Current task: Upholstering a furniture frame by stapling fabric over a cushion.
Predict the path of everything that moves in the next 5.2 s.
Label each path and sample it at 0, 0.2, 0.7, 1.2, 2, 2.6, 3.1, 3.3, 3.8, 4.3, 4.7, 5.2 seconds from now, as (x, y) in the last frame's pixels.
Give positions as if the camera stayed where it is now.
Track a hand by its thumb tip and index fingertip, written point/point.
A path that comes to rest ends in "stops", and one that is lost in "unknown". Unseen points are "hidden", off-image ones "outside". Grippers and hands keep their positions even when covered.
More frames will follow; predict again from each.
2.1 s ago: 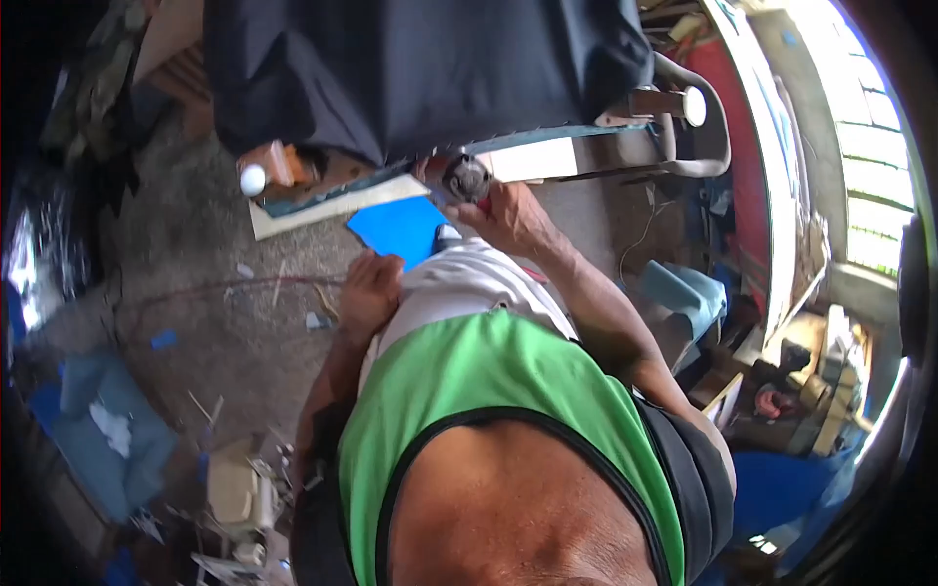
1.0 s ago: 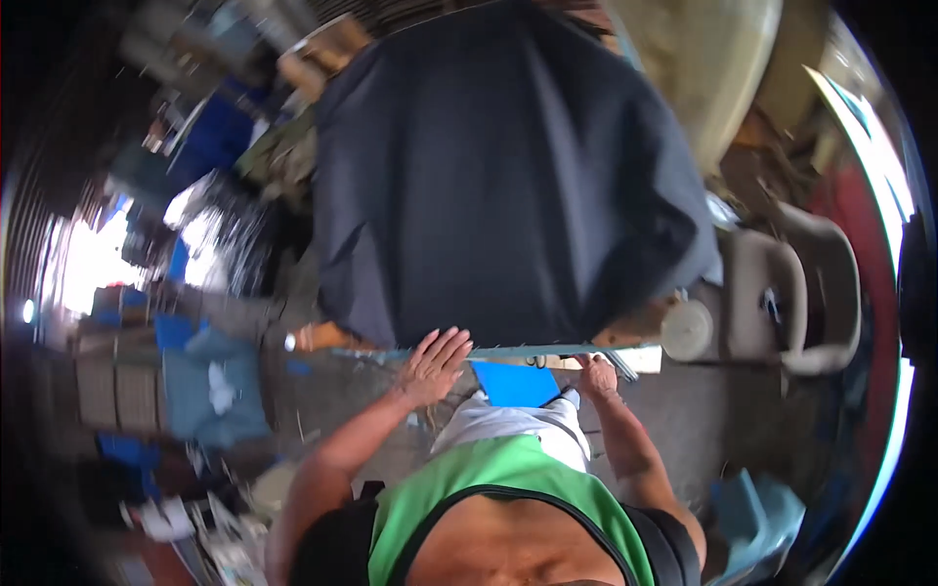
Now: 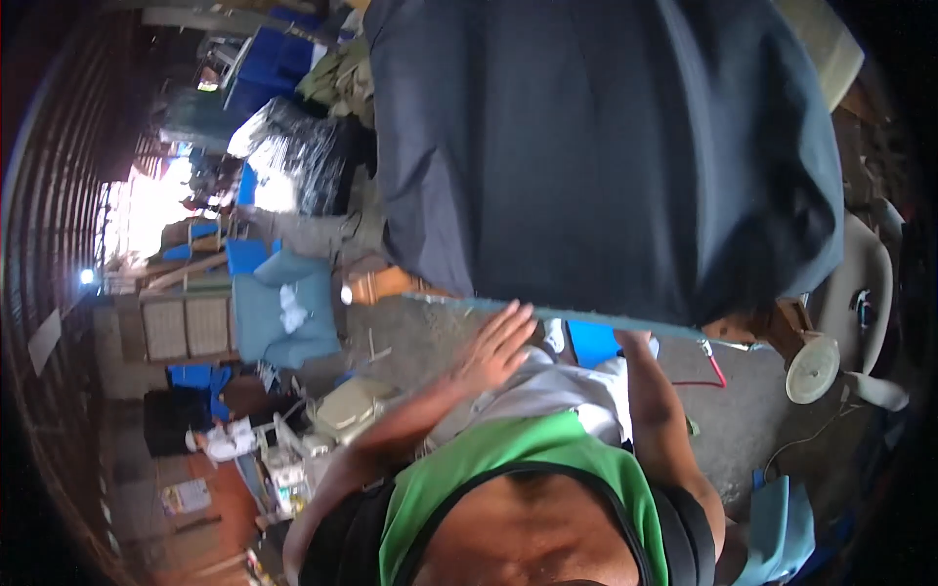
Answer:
black-handled scissors: hidden hidden hidden (646, 357) (500, 422) (429, 300) (429, 289) (429, 280) (432, 257) (423, 216) (398, 162) (407, 159)
large black fabric sheet: (601, 161) (601, 161) (601, 161) (601, 161) (601, 161) (533, 177) (519, 195) (518, 196) (521, 186) (540, 135) (542, 145) (436, 88)
left hand: (522, 356)/(528, 325) (452, 369)/(451, 355) (371, 249)/(369, 244) (351, 113)/(355, 106) (449, 258)/(460, 296) (418, 250)/(425, 251) (423, 256)/(429, 259) (422, 257)/(429, 260) (419, 249)/(424, 257) (419, 243)/(416, 251) (418, 236)/(419, 241) (413, 65)/(420, 52)
right hand: (617, 305)/(629, 290) (619, 303)/(629, 294) (628, 355)/(633, 354) (623, 389)/(623, 391) (480, 417)/(490, 435) (401, 321)/(439, 331) (408, 303)/(425, 316) (405, 290)/(429, 302) (407, 270)/(428, 281) (403, 233)/(416, 244) (378, 184)/(399, 200) (390, 186)/(399, 197)

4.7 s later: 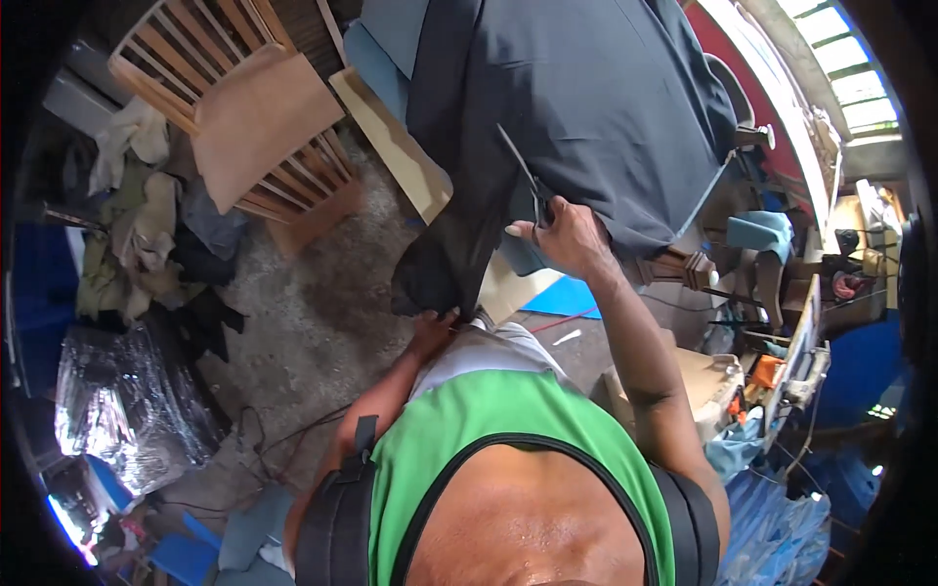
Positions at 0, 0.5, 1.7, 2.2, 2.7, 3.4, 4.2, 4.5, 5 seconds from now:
black-handled scissors: (531, 182) (527, 177) (539, 198) (512, 149) (452, 70) (448, 92) (429, 172) (460, 276) (509, 343)
large black fabric sheet: (572, 125) (576, 75) (546, 89) (541, 83) (563, 80) (585, 73) (608, 75) stops
black fabric offcut: hidden hidden hidden hidden hidden hidden (373, 224) (346, 235) (377, 228)
left hand: (459, 312)/(451, 322) (405, 75)/(388, 64) (483, 147)/(476, 143) (464, 183)/(458, 179) (421, 219)/(413, 221) (375, 37)/(381, 43) (346, 205)/(339, 206) (299, 223)/(294, 223) (457, 268)/(460, 264)
right hand: (513, 228)/(554, 226) (519, 224)/(562, 218) (523, 241)/(571, 235) (490, 197)/(539, 198) (431, 112)/(480, 112) (421, 118)/(480, 128) (410, 187)/(438, 181) (446, 306)/(472, 314) (479, 353)/(486, 376)

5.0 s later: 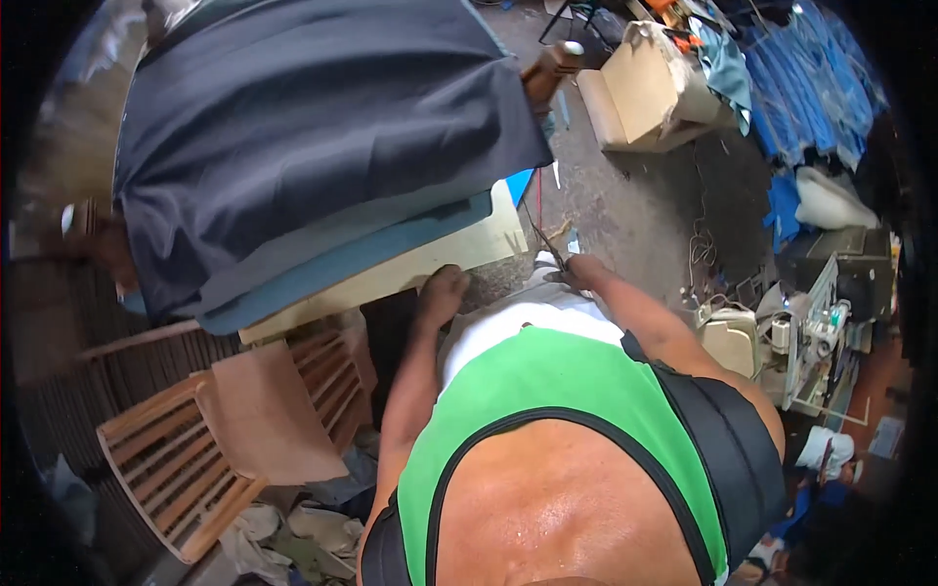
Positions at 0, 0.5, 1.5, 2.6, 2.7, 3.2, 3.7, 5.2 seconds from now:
black-handled scissors: (548, 246) (637, 215) (597, 29) outside outside outside (275, 61) hidden
large black fabric sheet: (322, 139) (322, 139) (322, 139) (322, 139) (322, 139) (322, 139) (322, 139) (312, 117)
left hand: (463, 278)/(460, 272) (538, 231)/(528, 229) (523, 89)/(518, 98) outside outside outside outside outside
right hand: (549, 279)/(571, 279) (624, 221)/(637, 235) (599, 39)/(612, 52) outside outside outside (288, 54)/(283, 55) (278, 26)/(276, 33)

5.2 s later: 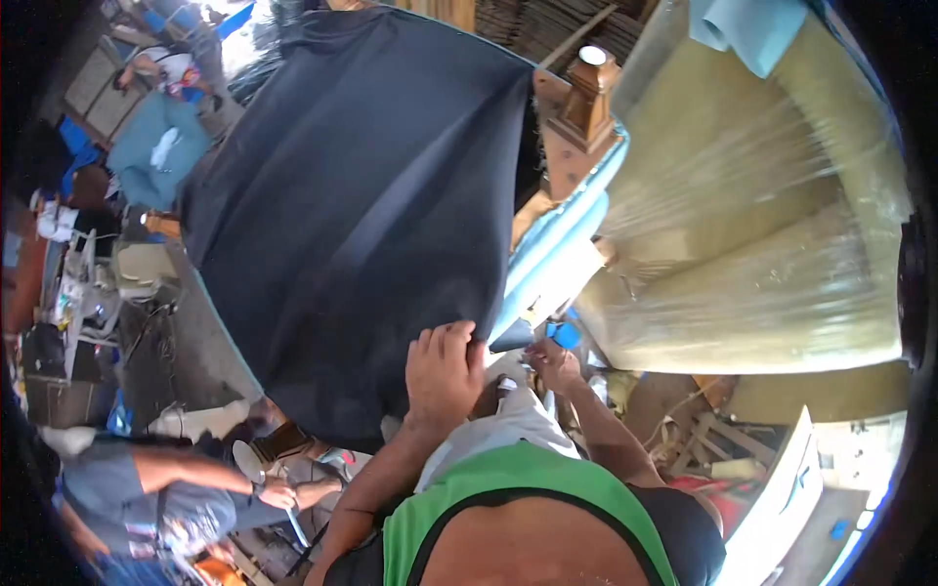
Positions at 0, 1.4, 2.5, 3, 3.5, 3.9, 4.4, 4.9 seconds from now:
large black fabric sheet: (366, 220) (377, 250) (374, 260) (357, 243) (407, 276) (388, 263) (400, 298) (378, 236)
left hand: (489, 345)/(472, 323) (481, 374)/(475, 369) (359, 445)/(338, 442) (348, 320)/(349, 291) (390, 456)/(391, 442) (319, 362)/(334, 334) (393, 426)/(422, 415) (365, 415)/(399, 420)
right hand: (532, 358)/(532, 351) (526, 243)/(499, 234) (435, 365)/(424, 348) (409, 364)/(398, 337) (485, 398)/(472, 389) (478, 383)/(467, 348) (532, 397)/(535, 386) (536, 270)/(556, 256)

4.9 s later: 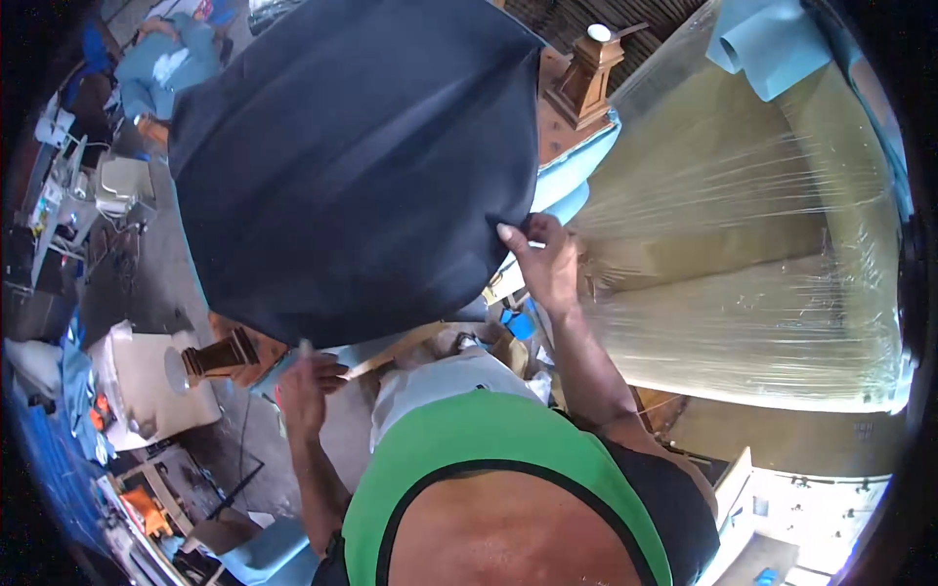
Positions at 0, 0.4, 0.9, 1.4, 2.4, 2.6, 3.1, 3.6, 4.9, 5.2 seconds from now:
large black fabric sheet: (359, 168) (360, 164) (350, 171) (354, 181) (358, 213) (364, 218) (360, 204) (370, 203) (337, 153) (352, 182)
left hand: (306, 344)/(339, 359) (465, 327)/(483, 317) (460, 326)/(459, 317) (470, 334)/(471, 309) (420, 370)/(414, 351) (301, 370)/(319, 379) (294, 326)/(313, 345) (297, 336)/(315, 361) (219, 277)/(230, 270) (267, 323)/(261, 323)
right hand: (508, 229)/(530, 223) (506, 234)/(511, 254) (486, 205)/(517, 169) (502, 218)/(494, 255) (520, 165)/(531, 179) (511, 160)/(520, 178) (519, 159)/(532, 182) (516, 167)/(526, 187) (466, 75)/(467, 81) (506, 137)/(514, 136)

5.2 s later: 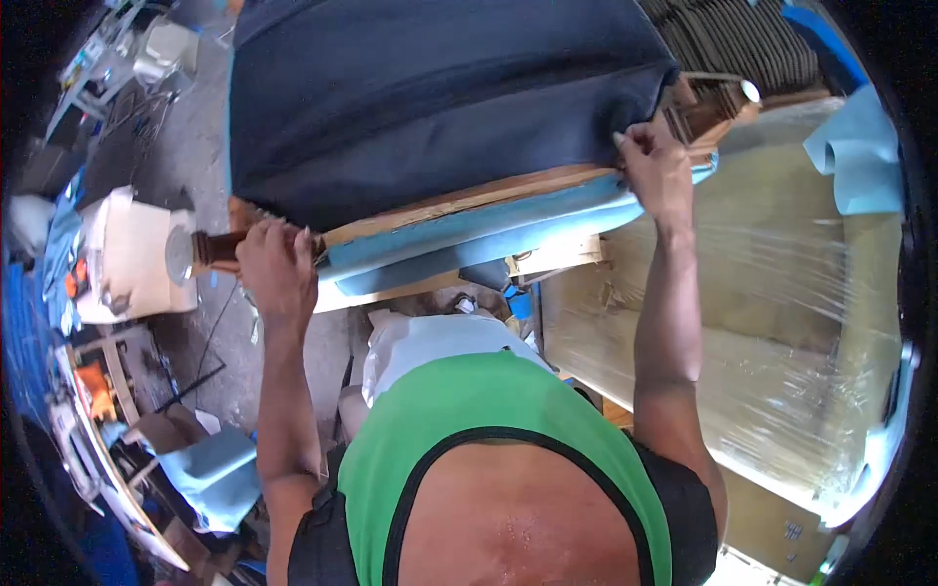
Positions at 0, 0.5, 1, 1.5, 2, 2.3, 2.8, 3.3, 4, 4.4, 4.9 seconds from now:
large black fabric sheet: (440, 110) (470, 92) (463, 81) (458, 60) (450, 47) (454, 49) (512, 59) (518, 53) (529, 55) (526, 87) (538, 98)
left hand: (300, 226)/(293, 224) (597, 193)/(613, 158) (615, 174)/(613, 146) (582, 140)/(589, 123) (574, 130)/(578, 117) (582, 146)/(588, 131) (571, 144)/(584, 120) (539, 113)/(549, 90) (543, 142)/(563, 104) (591, 201)/(607, 163) (597, 199)/(612, 170)
right hand: (619, 132)/(622, 134) (617, 173)/(618, 176) (688, 171)/(690, 163) (602, 43)/(660, 61) (627, 28)/(653, 61) (646, 79)/(657, 79) (738, 66)/(728, 56) (669, 70)/(659, 65) (687, 71)/(669, 73) (681, 63)/(662, 52) (682, 205)/(678, 182)

